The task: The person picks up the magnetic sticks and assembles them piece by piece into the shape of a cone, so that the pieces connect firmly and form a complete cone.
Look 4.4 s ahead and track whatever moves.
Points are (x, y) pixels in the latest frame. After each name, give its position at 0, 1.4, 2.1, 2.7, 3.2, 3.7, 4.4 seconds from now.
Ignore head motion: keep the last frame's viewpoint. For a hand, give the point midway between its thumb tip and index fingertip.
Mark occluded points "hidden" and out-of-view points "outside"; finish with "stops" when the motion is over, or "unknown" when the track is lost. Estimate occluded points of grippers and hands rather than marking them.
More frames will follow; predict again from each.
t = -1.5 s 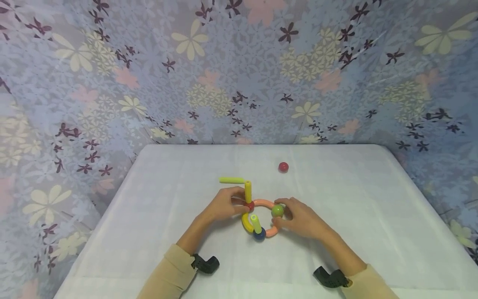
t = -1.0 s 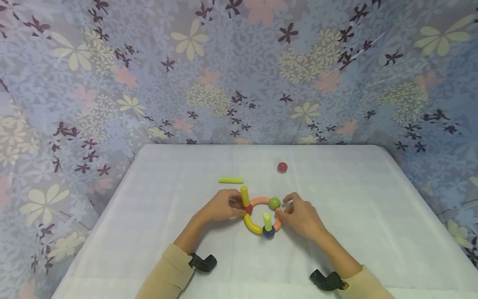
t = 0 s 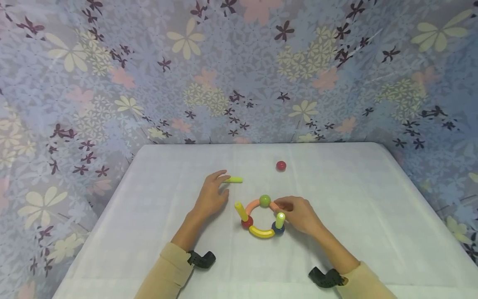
lime green magnetic stick: (232, 179) (246, 185) (257, 189) stops
left hand: (235, 183) (252, 189) (265, 193) stops

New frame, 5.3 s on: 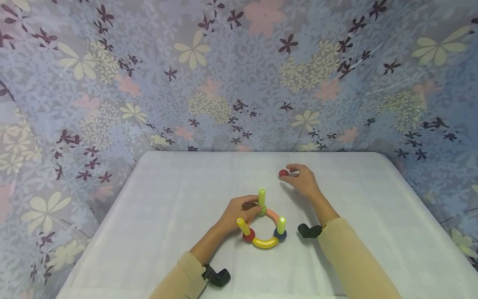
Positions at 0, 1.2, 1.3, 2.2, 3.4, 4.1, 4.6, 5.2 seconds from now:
lime green magnetic stick: (262, 198) (262, 198) (262, 198) (262, 201) (263, 204) (264, 206) stops
red magnetic ball: (284, 174) (273, 175) (271, 176) (264, 188) (264, 194) (267, 199) (268, 204) (268, 204)
right hand: (290, 171) (278, 175) (276, 175) (270, 187) (287, 219) (282, 224) stops

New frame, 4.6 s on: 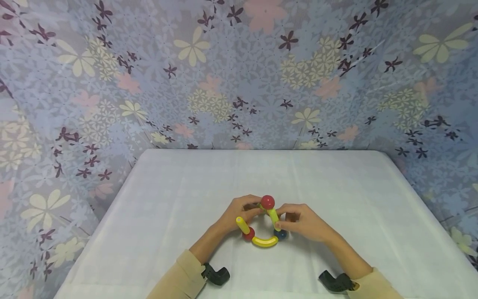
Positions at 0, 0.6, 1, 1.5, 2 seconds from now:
yellow straight magnetic stick: (243, 225) (243, 225) (243, 225) (243, 225) (252, 219)
left hand: (271, 207) (271, 207) (253, 198) (250, 225) (259, 220)

